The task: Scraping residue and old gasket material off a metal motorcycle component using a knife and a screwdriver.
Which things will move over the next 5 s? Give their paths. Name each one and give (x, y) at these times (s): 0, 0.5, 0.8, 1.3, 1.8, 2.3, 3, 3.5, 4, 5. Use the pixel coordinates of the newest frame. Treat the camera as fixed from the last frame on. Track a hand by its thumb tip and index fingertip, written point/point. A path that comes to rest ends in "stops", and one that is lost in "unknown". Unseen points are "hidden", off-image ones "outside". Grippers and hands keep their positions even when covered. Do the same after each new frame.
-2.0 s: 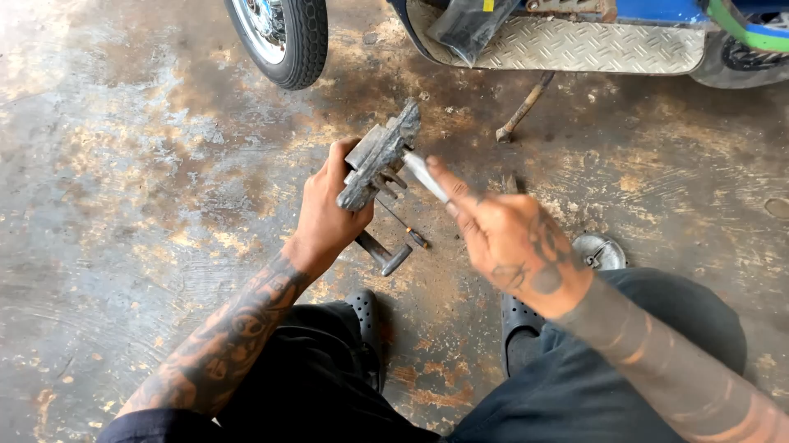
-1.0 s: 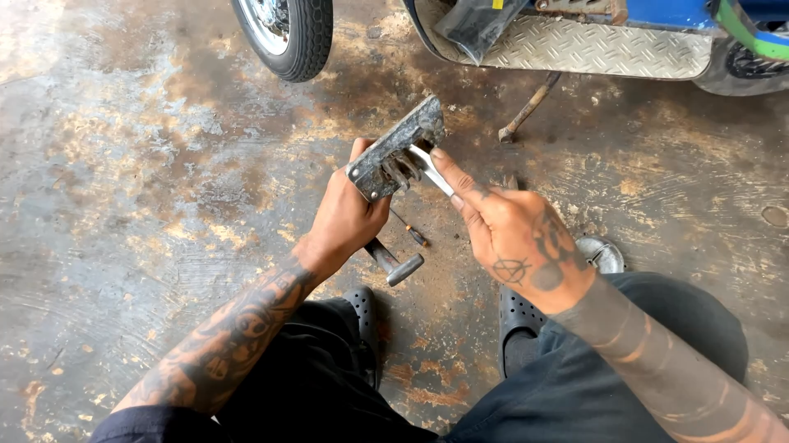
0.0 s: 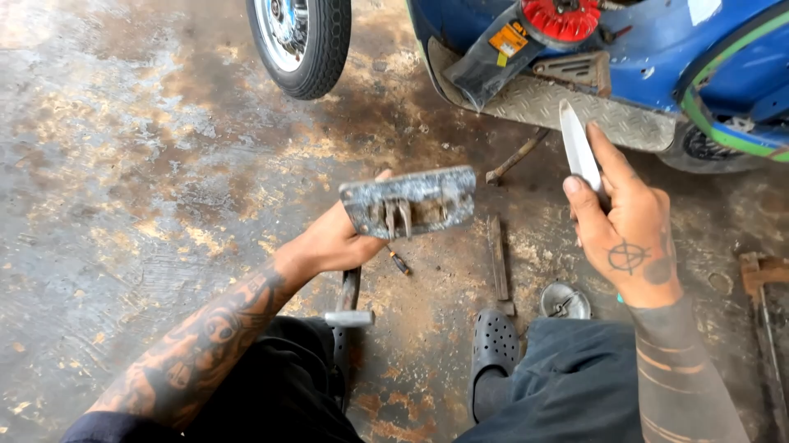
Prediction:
gray metal brake pedal assembly: (407, 204) (409, 223) (411, 216) (401, 175) (402, 183) (407, 186) (399, 189) (399, 187) (388, 215) (373, 209)
knife with teal handle: (594, 191) (587, 198) (574, 200) (526, 215) (519, 224) (510, 228) (488, 235) (494, 233) (476, 246) (509, 252)
left hand: (390, 229)/(410, 206) (390, 242)/(414, 204) (394, 233)/(410, 192) (370, 198)/(373, 148) (402, 205)/(394, 179) (403, 204)/(401, 179) (399, 204)/(394, 178) (399, 209)/(393, 182) (388, 220)/(382, 184) (389, 225)/(395, 180)
right hand: (572, 187)/(593, 128) (567, 195)/(575, 137) (562, 197)/(555, 149) (520, 223)/(512, 163) (500, 225)/(496, 200) (500, 218)/(492, 215) (479, 227)/(469, 227) (484, 226)/(479, 221) (469, 234)/(459, 243) (503, 260)/(480, 222)

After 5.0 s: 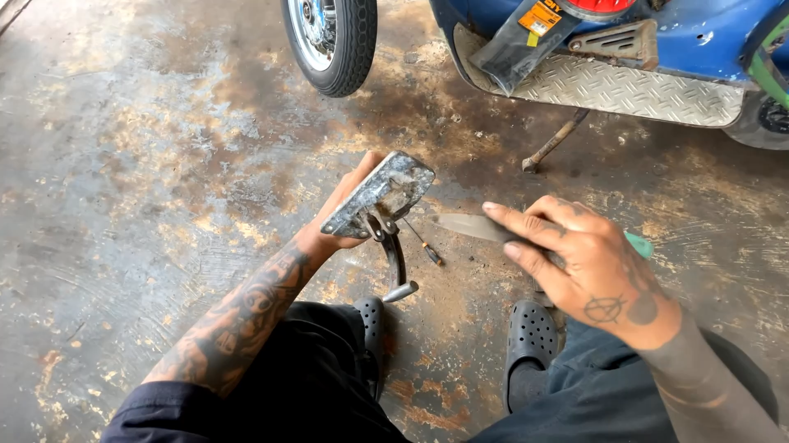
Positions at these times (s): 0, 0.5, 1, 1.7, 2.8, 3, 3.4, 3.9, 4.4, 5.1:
gray metal brake pedal assembly: (380, 198) (394, 207) (406, 184) (412, 177) (415, 179) (423, 198) (427, 200) (420, 199) (410, 206) (410, 206)
knife with teal handle: (518, 239) (481, 253) (499, 230) (494, 220) (538, 210) (505, 219) (517, 222) (511, 227) (495, 245) (497, 231)
left hand: (396, 214)/(401, 168) (402, 203)/(400, 167) (410, 197)/(408, 164) (406, 199)/(416, 171) (413, 207)/(423, 173) (429, 214)/(427, 172) (423, 215)/(423, 184) (416, 211)/(419, 175) (409, 212)/(407, 178) (408, 216)/(410, 178)
right hand: (512, 246)/(487, 208) (473, 262)/(452, 230) (507, 240)/(462, 201) (498, 225)/(472, 184) (530, 213)/(516, 180) (504, 220)/(494, 199) (514, 215)/(483, 184) (514, 219)/(465, 193) (498, 243)/(451, 208) (505, 227)/(459, 198)

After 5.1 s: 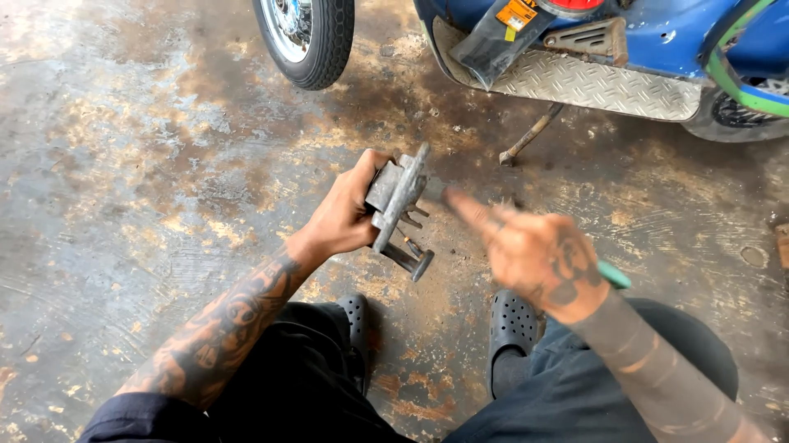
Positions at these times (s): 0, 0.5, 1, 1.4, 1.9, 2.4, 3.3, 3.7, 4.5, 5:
gray metal brake pedal assembly: (398, 197) (397, 193) (400, 193) (404, 196) (406, 194) (383, 180) (387, 172) (393, 176) (392, 176) (412, 213)
knife with teal handle: (487, 219) (480, 221) (481, 223) (474, 235) (476, 228) (538, 179) (507, 211) (510, 205) (485, 227) (522, 201)
left hand: (397, 207)/(397, 168) (407, 210)/(408, 183) (406, 210)/(412, 182) (411, 217)/(419, 184) (411, 211)/(416, 181) (395, 209)/(390, 219) (407, 218)/(406, 222) (411, 217)/(407, 224) (408, 214)/(398, 219) (417, 239)/(436, 206)
right hand: (494, 215)/(449, 186) (484, 227)/(454, 178) (481, 223)/(446, 182) (477, 235)/(441, 192) (478, 228)/(446, 182) (532, 185)/(522, 133) (499, 213)/(482, 172) (504, 208)/(489, 170) (468, 227)/(453, 196) (524, 205)/(499, 166)

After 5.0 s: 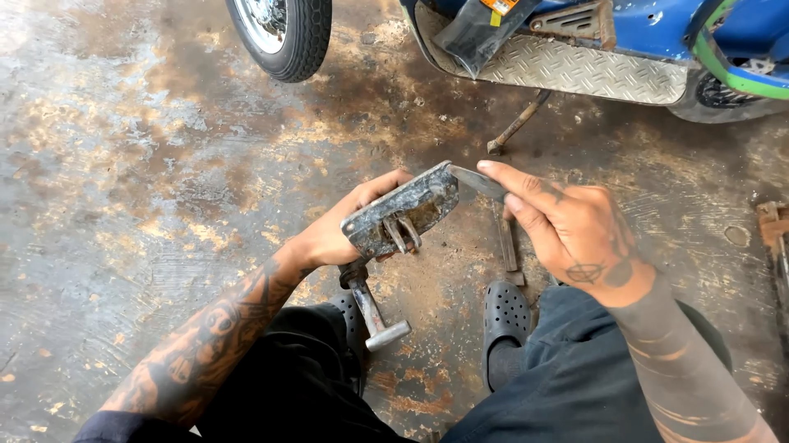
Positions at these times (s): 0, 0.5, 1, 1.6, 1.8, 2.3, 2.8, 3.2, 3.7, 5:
gray metal brake pedal assembly: (399, 213) (395, 203) (394, 192) (396, 197) (398, 198) (397, 202) (392, 198) (358, 179) (386, 157) (338, 328)
knife with teal handle: (512, 199) (505, 230) (483, 226) (488, 221) (487, 224) (491, 219) (489, 226) (554, 173) (609, 168) (431, 255)
left hand: (406, 241)/(423, 205) (401, 226)/(421, 180) (401, 210)/(411, 172) (398, 215)/(406, 174) (405, 214)/(408, 173) (396, 215)/(404, 174) (382, 213)/(400, 184) (378, 209)/(345, 161) (405, 205)/(354, 124) (336, 303)/(334, 308)
right hand: (513, 203)/(487, 164) (488, 238)/(446, 213) (470, 242)/(432, 204) (479, 226)/(447, 192) (477, 231)/(446, 204) (484, 230)/(455, 206) (476, 230)/(443, 207) (561, 185)/(535, 148) (616, 179)/(597, 145) (435, 257)/(422, 245)

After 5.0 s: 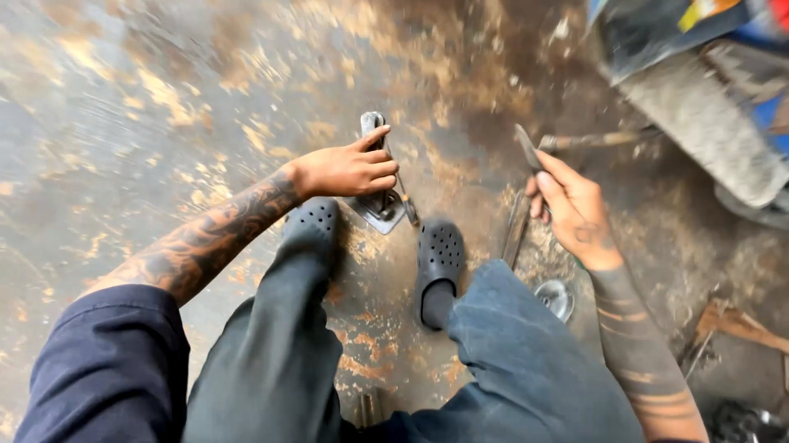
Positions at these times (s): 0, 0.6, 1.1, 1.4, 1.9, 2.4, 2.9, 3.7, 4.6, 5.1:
gray metal brake pedal assembly: (378, 199) (403, 136) (380, 154) (387, 145) (415, 148) (417, 151) (420, 151) (422, 147) (420, 153) (423, 161)
knife with teal handle: (539, 170) (480, 124) (467, 147) (447, 151) (448, 143) (453, 149) (471, 165) (472, 182) (461, 183) (464, 191)
left hand: (387, 171)/(381, 175) (414, 166)/(414, 169) (363, 128)/(376, 119) (360, 126)/(374, 74) (390, 168)/(400, 133) (407, 177)/(398, 131) (412, 177)/(396, 130) (415, 174)/(401, 129) (416, 179)/(397, 141) (426, 189)/(408, 143)
right hand: (545, 175)/(532, 152) (487, 122)/(475, 108) (465, 141)/(456, 128) (452, 153)/(444, 153) (449, 145)/(444, 140) (454, 147)/(453, 144) (459, 155)/(459, 150) (468, 182)/(462, 178) (458, 189)/(445, 168) (453, 191)/(462, 171)

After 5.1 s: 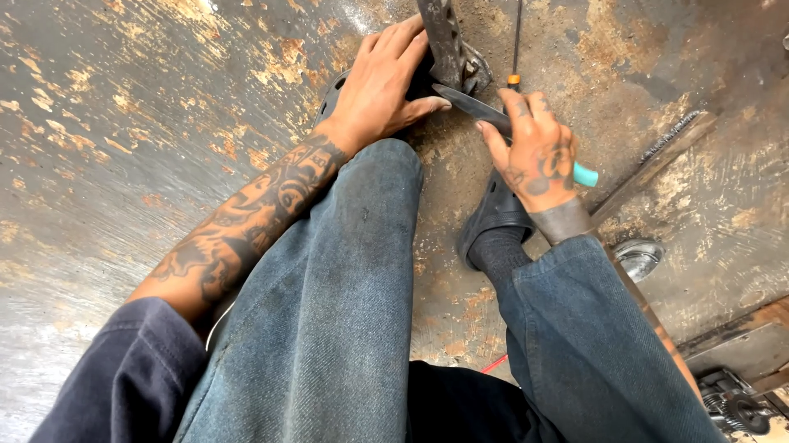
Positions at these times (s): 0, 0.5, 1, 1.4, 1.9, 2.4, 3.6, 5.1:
gray metal brake pedal assembly: (451, 59) (470, 61) (468, 54) (451, 44) (463, 60) (458, 62) (461, 58) (454, 61)
knife with teal handle: (499, 122) (505, 130) (509, 119) (514, 114) (522, 97) (532, 97) (505, 111) (492, 126)
left hand: (446, 103)/(436, 23) (454, 100)/(467, 27) (445, 92)/(461, 33) (436, 84)/(448, 25) (432, 104)/(465, 32) (427, 110)/(449, 38) (425, 115)/(444, 49) (420, 120)/(437, 53)
right hand: (484, 118)/(505, 89) (481, 125)/(497, 126) (494, 113)/(497, 119) (506, 113)/(517, 115) (524, 89)/(516, 106) (520, 73)/(531, 52) (509, 83)/(498, 85) (477, 105)/(489, 71)

